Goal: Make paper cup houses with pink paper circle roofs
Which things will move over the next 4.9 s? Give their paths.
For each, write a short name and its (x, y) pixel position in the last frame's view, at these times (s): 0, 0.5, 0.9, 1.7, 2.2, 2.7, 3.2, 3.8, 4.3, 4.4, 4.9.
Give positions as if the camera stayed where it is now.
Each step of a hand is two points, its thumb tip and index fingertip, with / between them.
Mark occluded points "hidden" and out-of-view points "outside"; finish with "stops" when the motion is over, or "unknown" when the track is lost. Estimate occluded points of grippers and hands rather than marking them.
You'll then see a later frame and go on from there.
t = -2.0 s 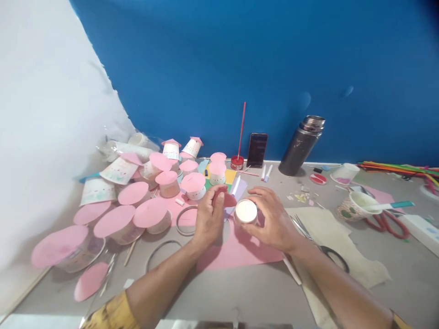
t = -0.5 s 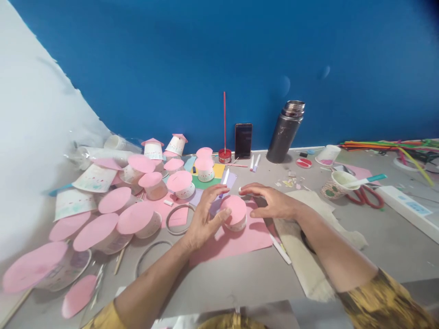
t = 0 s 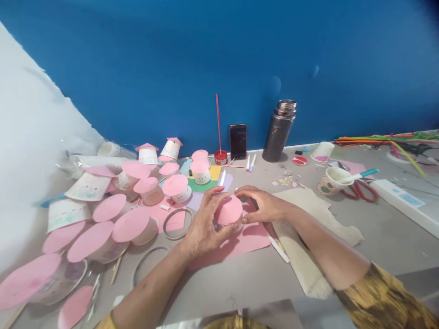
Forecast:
left hand: (238, 223)/(231, 196) (240, 229)/(239, 201) (235, 214)/(235, 202) (238, 216)/(237, 199) (237, 217)/(236, 200) (238, 218)/(236, 199) (238, 218)/(235, 199) (239, 220)/(235, 196) (219, 198)/(223, 194) stops
right hand: (240, 224)/(233, 200) (248, 215)/(235, 198) (247, 196)/(241, 192) (239, 210)/(236, 202) (240, 211)/(237, 202) (240, 212)/(238, 209) (241, 212)/(237, 209) (243, 197)/(237, 190) (239, 196)/(234, 190) stops

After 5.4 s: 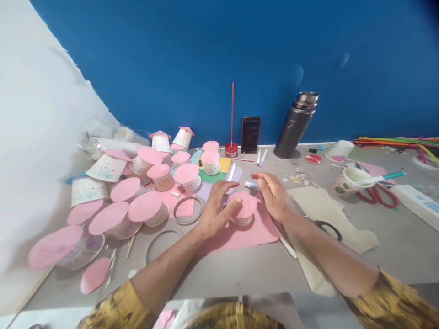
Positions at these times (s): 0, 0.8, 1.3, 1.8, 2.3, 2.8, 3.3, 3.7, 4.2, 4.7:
white patterned paper cup: (242, 219) (241, 219) (240, 220) (240, 220) (242, 220) (241, 219) (241, 220) (242, 220) (242, 190) (247, 193)
pink paper circle: (241, 205) (240, 204) (241, 205) (240, 207) (240, 205) (239, 205) (239, 205) (239, 204) (225, 184) (233, 198)
left hand: (240, 197)/(239, 186) (247, 215)/(234, 177) (226, 191)/(228, 189) (235, 197)/(232, 194) (247, 215)/(244, 191) (248, 212)/(247, 192) (250, 215)/(247, 190) (248, 211)/(247, 195) (229, 185)/(226, 172) (226, 185)/(230, 178)
right hand: (258, 180)/(250, 177) (263, 180)/(260, 166) (257, 186)/(253, 179) (247, 199)/(243, 189) (253, 195)/(247, 187) (248, 206)/(244, 199) (248, 207)/(247, 198) (267, 197)/(253, 193) (251, 190)/(244, 199) (254, 180)/(247, 191)

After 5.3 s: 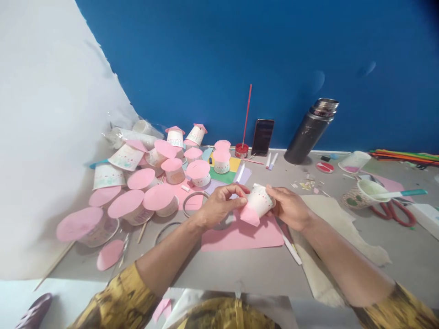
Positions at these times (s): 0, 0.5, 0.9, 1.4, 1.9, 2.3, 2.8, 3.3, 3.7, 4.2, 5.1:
white patterned paper cup: (259, 201) (258, 198) (258, 197) (258, 191) (250, 194) (250, 195) (250, 194) (251, 195) (249, 196) (248, 196) (258, 193)
pink paper circle: (250, 216) (251, 209) (245, 201) (242, 188) (234, 188) (234, 190) (233, 188) (232, 190) (232, 190) (237, 189) (247, 201)
left hand: (251, 200)/(243, 204) (248, 196)/(243, 199) (235, 183)/(234, 183) (252, 201)/(243, 174) (229, 178)/(240, 176) (234, 181)/(239, 176) (233, 177)/(240, 180) (225, 175)/(240, 178) (230, 180)/(239, 176) unknown
right hand: (264, 185)/(262, 200) (263, 184)/(260, 197) (259, 185)/(255, 192) (264, 179)/(256, 183) (266, 184)/(253, 193) (264, 190)/(253, 204) (268, 190)/(259, 208) (261, 195)/(260, 212) (258, 197)/(258, 212) (259, 196)/(255, 209) (260, 185)/(259, 188)

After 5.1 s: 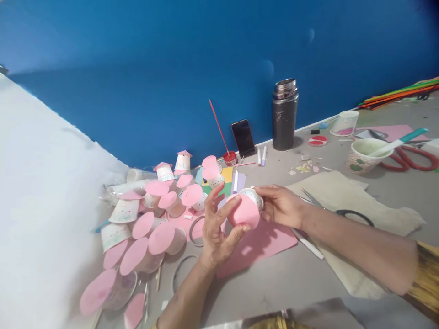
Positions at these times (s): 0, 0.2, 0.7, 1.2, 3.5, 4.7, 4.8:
white patterned paper cup: (253, 198) (254, 199) (255, 201) hidden (249, 203) (238, 194) (238, 192)
pink paper circle: (244, 212) (245, 213) (245, 212) (253, 204) (263, 200) (232, 177) (231, 176)
left hand: (247, 224)/(240, 199) (252, 227)/(243, 200) (251, 223)/(242, 198) (243, 220)/(236, 199) (245, 210)/(247, 206) (231, 201)/(234, 202) (234, 203)/(237, 204)

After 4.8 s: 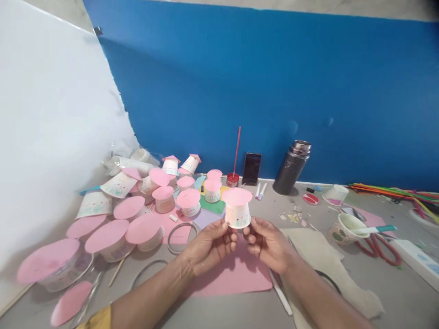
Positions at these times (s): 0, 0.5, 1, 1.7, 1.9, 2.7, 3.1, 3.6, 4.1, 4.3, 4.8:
white patterned paper cup: (238, 214) (234, 210) (227, 208) (215, 203) (201, 182) (228, 225) (239, 232) (241, 230) (252, 205) (254, 201) (252, 185)
pink paper circle: (237, 196) (231, 193) (221, 192) (208, 186) (191, 167) (222, 205) (236, 211) (238, 210) (254, 189) (257, 186) (253, 171)
left hand: (231, 222)/(233, 224) (227, 219)/(227, 222) (221, 213)/(220, 219) (204, 204)/(209, 205) (193, 193)/(197, 190) (218, 223)/(224, 229) (228, 224)/(230, 231) (229, 223)/(234, 230) (249, 217)/(246, 217) (251, 213)/(249, 215) (248, 193)/(250, 193)
right hand: (251, 220)/(249, 228) (247, 223)/(244, 228) (249, 218)/(247, 229) (255, 213)/(250, 224) (256, 213)/(251, 224) (251, 221)/(248, 227) (253, 222)/(253, 231) (255, 222)/(255, 230) (261, 211)/(261, 215) (263, 209)/(263, 212) (272, 201)/(272, 201)

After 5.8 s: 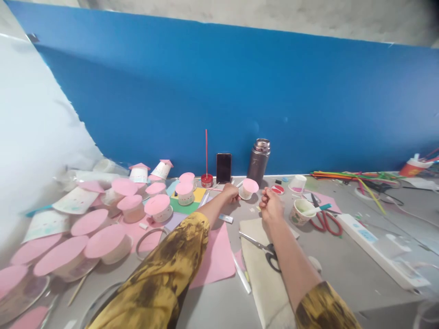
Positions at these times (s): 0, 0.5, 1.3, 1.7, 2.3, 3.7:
pink paper sheet with cutouts: (211, 259) (211, 259) (199, 251) (197, 254) (191, 265) (184, 269)
left hand: (244, 189)/(240, 190) (243, 201)/(238, 205) (216, 276)/(217, 281) (213, 283)/(210, 292) (202, 302)/(205, 299) (198, 296)/(204, 299)

